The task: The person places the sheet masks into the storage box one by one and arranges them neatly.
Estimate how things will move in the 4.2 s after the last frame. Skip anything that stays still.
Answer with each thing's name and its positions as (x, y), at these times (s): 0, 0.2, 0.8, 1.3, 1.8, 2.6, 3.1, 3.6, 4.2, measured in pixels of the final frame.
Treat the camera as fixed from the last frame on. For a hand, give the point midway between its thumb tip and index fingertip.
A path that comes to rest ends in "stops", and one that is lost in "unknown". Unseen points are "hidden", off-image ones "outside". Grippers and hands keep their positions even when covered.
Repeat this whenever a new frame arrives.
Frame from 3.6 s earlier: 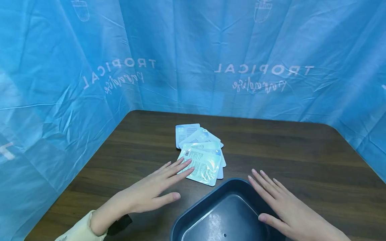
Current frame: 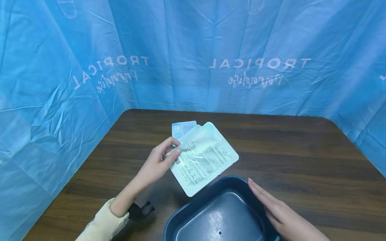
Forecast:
pale green sheet mask packet: (201, 157) (218, 189) (230, 224) (229, 225) (231, 225) (226, 227) stops
pale blue sheet mask packet: (217, 171) (217, 171) (217, 171) (217, 171) (217, 171) (217, 171) (198, 161) (198, 162) (195, 159)
left hand: (183, 152) (194, 174) (220, 224) (218, 238) outside (201, 149) (198, 155) (195, 152) (193, 148)

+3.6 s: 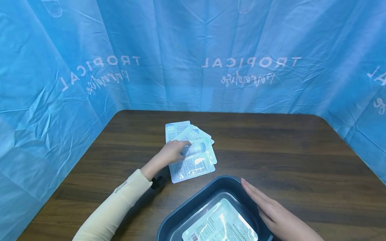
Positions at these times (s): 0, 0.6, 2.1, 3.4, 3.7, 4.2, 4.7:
pale blue sheet mask packet: (191, 163) (188, 159) (212, 220) (224, 224) (224, 226) (221, 225) (221, 225)
left hand: (189, 152) (186, 149) (209, 210) (214, 225) (212, 227) outside (201, 167)

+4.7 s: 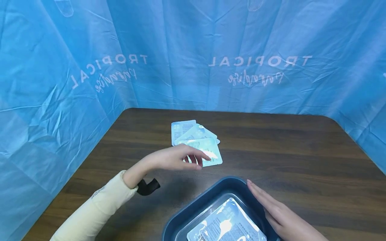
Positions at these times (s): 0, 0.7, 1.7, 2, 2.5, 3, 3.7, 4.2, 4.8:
pale green sheet mask packet: (200, 151) (200, 151) (191, 154) (189, 155) (188, 153) (200, 172) (221, 223) (228, 227) (229, 228)
left hand: (206, 167) (201, 142) unknown

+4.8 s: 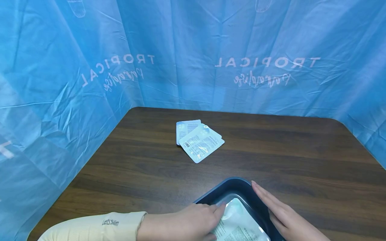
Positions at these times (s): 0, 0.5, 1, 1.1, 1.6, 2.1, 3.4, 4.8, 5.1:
pale blue sheet mask packet: (201, 143) (201, 143) (201, 143) (201, 143) (201, 143) (201, 143) (200, 143) (201, 141) (210, 157)
left hand: (223, 223) (225, 229) (224, 240) outside (226, 188) (199, 130) (196, 135) (194, 131) (201, 143)

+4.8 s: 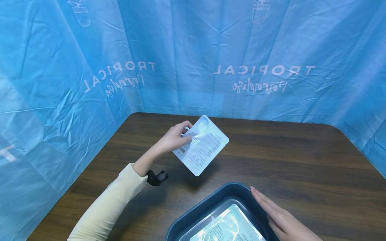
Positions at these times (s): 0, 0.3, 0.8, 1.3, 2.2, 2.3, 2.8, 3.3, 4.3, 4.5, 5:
pale blue sheet mask packet: (201, 145) (209, 160) (222, 213) (230, 225) (234, 226) (234, 227) (229, 228) stops
pale green sheet mask packet: (201, 146) (201, 146) (201, 146) (201, 146) (201, 146) (201, 146) (201, 146) (201, 146) (201, 146) (201, 147) (195, 152)
left hand: (194, 135) (201, 147) (216, 191) (226, 211) (228, 227) (227, 227) (221, 225) (206, 153) (194, 141) (192, 143) (184, 144)

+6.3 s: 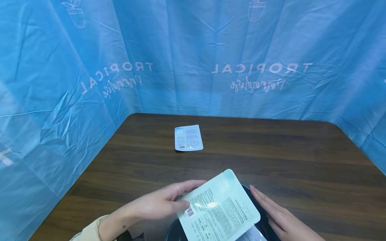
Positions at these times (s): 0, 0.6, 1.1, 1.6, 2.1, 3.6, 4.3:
pale green sheet mask packet: (219, 210) (234, 228) (232, 228) (231, 228) (232, 229) (229, 226) (229, 226)
left hand: (200, 194) (222, 227) (227, 232) (225, 235) (221, 236) (178, 132) (176, 130)

